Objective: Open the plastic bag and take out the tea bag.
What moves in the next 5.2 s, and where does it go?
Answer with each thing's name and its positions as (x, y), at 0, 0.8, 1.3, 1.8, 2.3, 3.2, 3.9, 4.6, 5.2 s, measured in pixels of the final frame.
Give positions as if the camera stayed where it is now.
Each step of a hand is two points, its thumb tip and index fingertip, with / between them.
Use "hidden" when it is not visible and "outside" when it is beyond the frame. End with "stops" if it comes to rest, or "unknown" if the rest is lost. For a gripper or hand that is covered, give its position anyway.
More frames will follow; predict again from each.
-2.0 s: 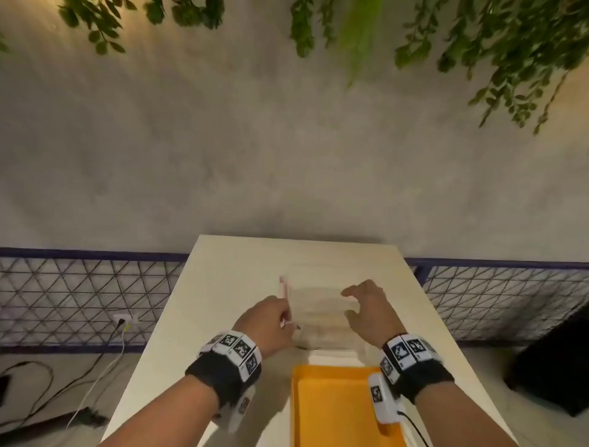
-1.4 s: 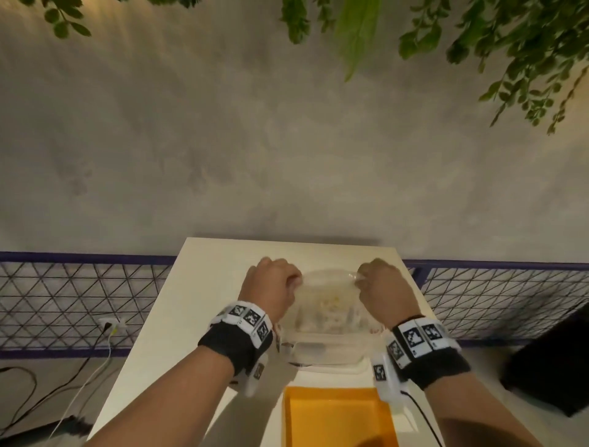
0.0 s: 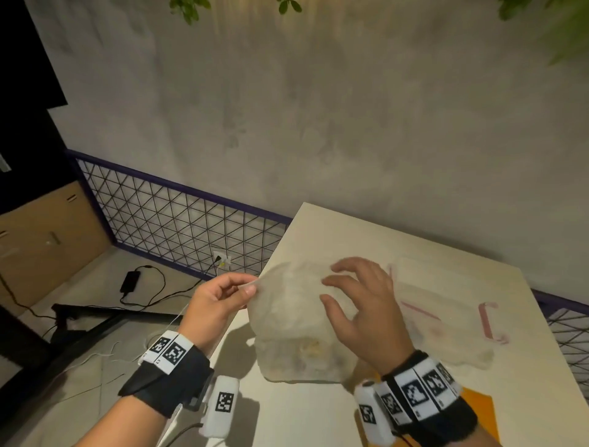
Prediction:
translucent plastic bag: (299, 323) (310, 334) (314, 344) (325, 345) (322, 351) (312, 348) (304, 361) (305, 368) (307, 365)
left hand: (253, 291)/(256, 283) (326, 280)/(330, 267) (360, 294)/(354, 290) (278, 287)/(278, 287) (272, 291)/(261, 293) (279, 327)/(295, 319) (273, 335)/(281, 329) (271, 329)/(277, 348) (299, 368)/(310, 362)
right hand: (325, 297)/(323, 285) (370, 293)/(367, 292) (362, 295)/(366, 300) (401, 301)/(402, 304) (386, 292)/(392, 303) (378, 333)/(374, 331) (330, 347)/(339, 359) (314, 370)/(321, 346) (331, 334)/(326, 348)

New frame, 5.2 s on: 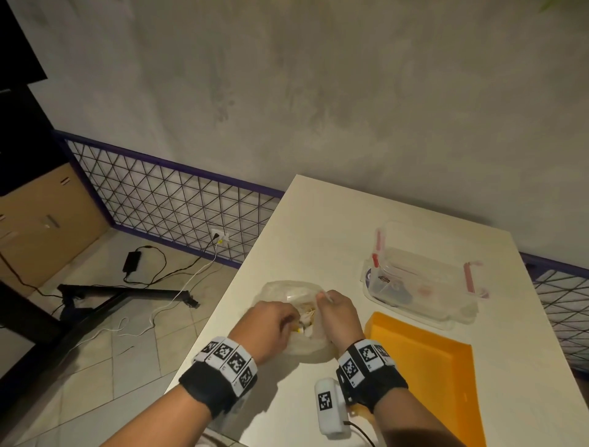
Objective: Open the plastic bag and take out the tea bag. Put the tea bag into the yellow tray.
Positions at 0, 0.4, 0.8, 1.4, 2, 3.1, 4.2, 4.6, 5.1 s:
translucent plastic bag: (296, 320) (302, 326) (306, 324) (310, 325) (307, 325) (297, 324) stops
bunch of white tea bags: hidden hidden hidden hidden hidden (287, 276) (301, 289) (289, 291) (291, 299)
left hand: (289, 324)/(300, 319) (299, 342)/(294, 289) (315, 327)/(315, 301) (322, 330)/(324, 321) (314, 325)/(317, 313) (280, 270)/(296, 255) (296, 281)/(311, 271) (284, 268)/(298, 273) (288, 271)/(307, 277)
right hand: (320, 294)/(316, 307) (316, 297)/(317, 298) (320, 305)/(314, 303) (328, 311)/(322, 303) (331, 309)/(325, 300) (331, 254)/(332, 252) (297, 264)/(296, 274) (301, 286)/(300, 273) (305, 292)/(296, 271)

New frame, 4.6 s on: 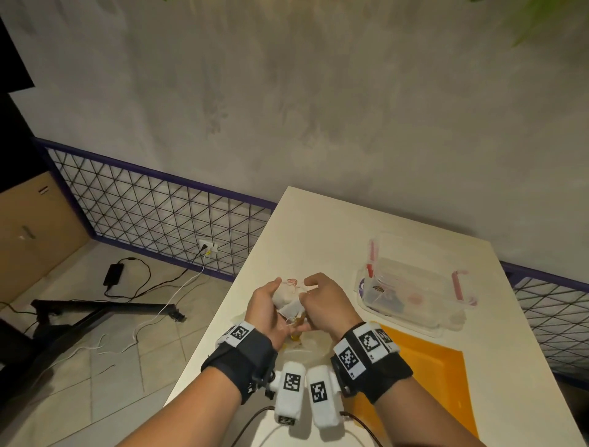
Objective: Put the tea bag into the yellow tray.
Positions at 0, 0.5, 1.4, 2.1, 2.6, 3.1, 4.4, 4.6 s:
bunch of white tea bags: (289, 302) (291, 311) (292, 315) (343, 343) (359, 373) (353, 376) stops
tea bag with yellow tag: hidden hidden (333, 300) (399, 342) (395, 343) (388, 361) (375, 339) (377, 340)
left hand: (283, 280)/(297, 284) (288, 283)/(305, 288) (301, 291)/(304, 301) (358, 324)/(366, 331) (375, 353)/(384, 364) (366, 354)/(376, 362) (364, 354)/(373, 363) (360, 349)/(370, 361)
right hand: (301, 297)/(299, 284) (306, 304)/(296, 282) (343, 287)/(339, 284) (410, 334)/(400, 333) (406, 338)/(397, 330) (393, 351)/(389, 352) (381, 321)/(380, 317) (378, 326)/(381, 317)

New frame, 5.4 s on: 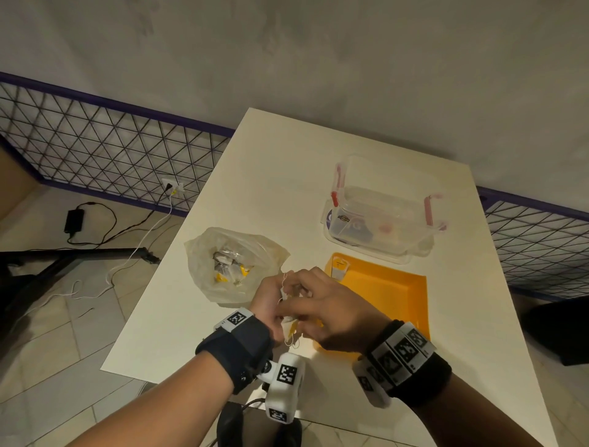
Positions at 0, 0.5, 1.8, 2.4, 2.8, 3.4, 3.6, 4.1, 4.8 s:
bunch of white tea bags: (288, 309) (284, 301) (288, 299) (289, 300) (292, 297) stops
tea bag with yellow tag: hidden hidden (338, 292) (336, 277) hidden hidden hidden hidden hidden
tea bag with yellow tag: hidden hidden hidden hidden hidden hidden (324, 265) (350, 279) (337, 285)
left hand: (319, 289)/(296, 276) (295, 279)/(304, 285) (293, 279)/(308, 293) (293, 279)/(309, 293) (297, 276)/(310, 287) (297, 274)/(310, 284) (295, 276)/(308, 286) (296, 276)/(311, 289) (296, 278)/(311, 291)
right hand: (302, 321)/(277, 312) (296, 315)/(289, 317) (347, 284)/(342, 284) (345, 262)/(339, 264) (332, 265)/(322, 254) (303, 289)/(296, 290) (331, 262)/(326, 261) (358, 269)/(355, 271) (343, 273)/(341, 275)

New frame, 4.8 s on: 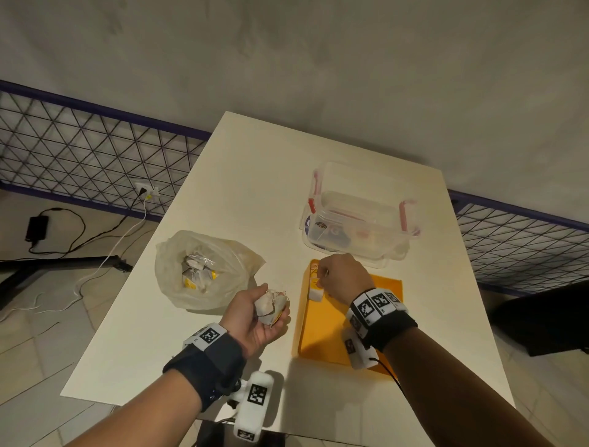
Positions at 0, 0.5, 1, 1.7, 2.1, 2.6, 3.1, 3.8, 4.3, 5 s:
tea bag with yellow tag: hidden hidden hidden (323, 272) (315, 306) (315, 295) stops
tea bag with yellow tag: hidden hidden hidden hidden hidden hidden hidden hidden (301, 277) (318, 281)
right hand: (322, 280)/(319, 282) (316, 270)/(311, 264) (280, 298)/(271, 302) (335, 268)/(337, 269) (321, 300)/(323, 301) (325, 281)/(327, 283) (320, 275)/(324, 277) (290, 304)/(286, 304) (311, 273)/(299, 262) (329, 276)/(331, 274)

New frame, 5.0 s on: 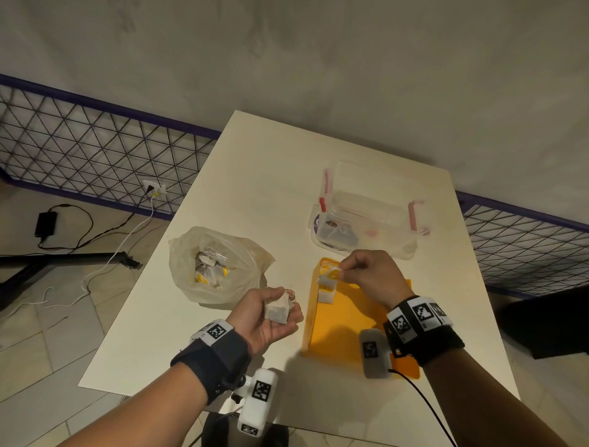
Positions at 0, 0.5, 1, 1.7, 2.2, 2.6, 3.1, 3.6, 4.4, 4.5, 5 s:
bunch of white tea bags: (279, 308) (279, 309) (279, 308) (288, 306) (284, 292) (280, 303) (278, 309) (278, 316) (282, 307) (284, 305) (287, 299)
tea bag with yellow tag: (329, 279) (326, 310) (323, 301) hidden hidden hidden (323, 302) hidden hidden hidden hidden
tea bag with yellow tag: hidden hidden hidden hidden hidden (297, 297) (336, 315) (323, 314) (322, 308) (322, 309) hidden
left hand: (287, 293)/(293, 296) (287, 294)/(294, 299) (287, 294)/(293, 297) (285, 286)/(299, 298) (296, 297)/(299, 286) (292, 292)/(300, 291) (289, 298)/(296, 297) (287, 304)/(294, 303) (282, 291)/(299, 296) (281, 291)/(299, 295) (280, 282)/(301, 296)
right hand: (340, 274)/(341, 272) (335, 303)/(332, 302) (334, 292)/(330, 286) (294, 295)/(297, 293) (313, 293)/(295, 278) (312, 293)/(312, 290) (343, 301)/(341, 302) (335, 302)/(326, 301) (331, 284)/(332, 281) (318, 279)/(318, 279) (288, 287)/(288, 282)

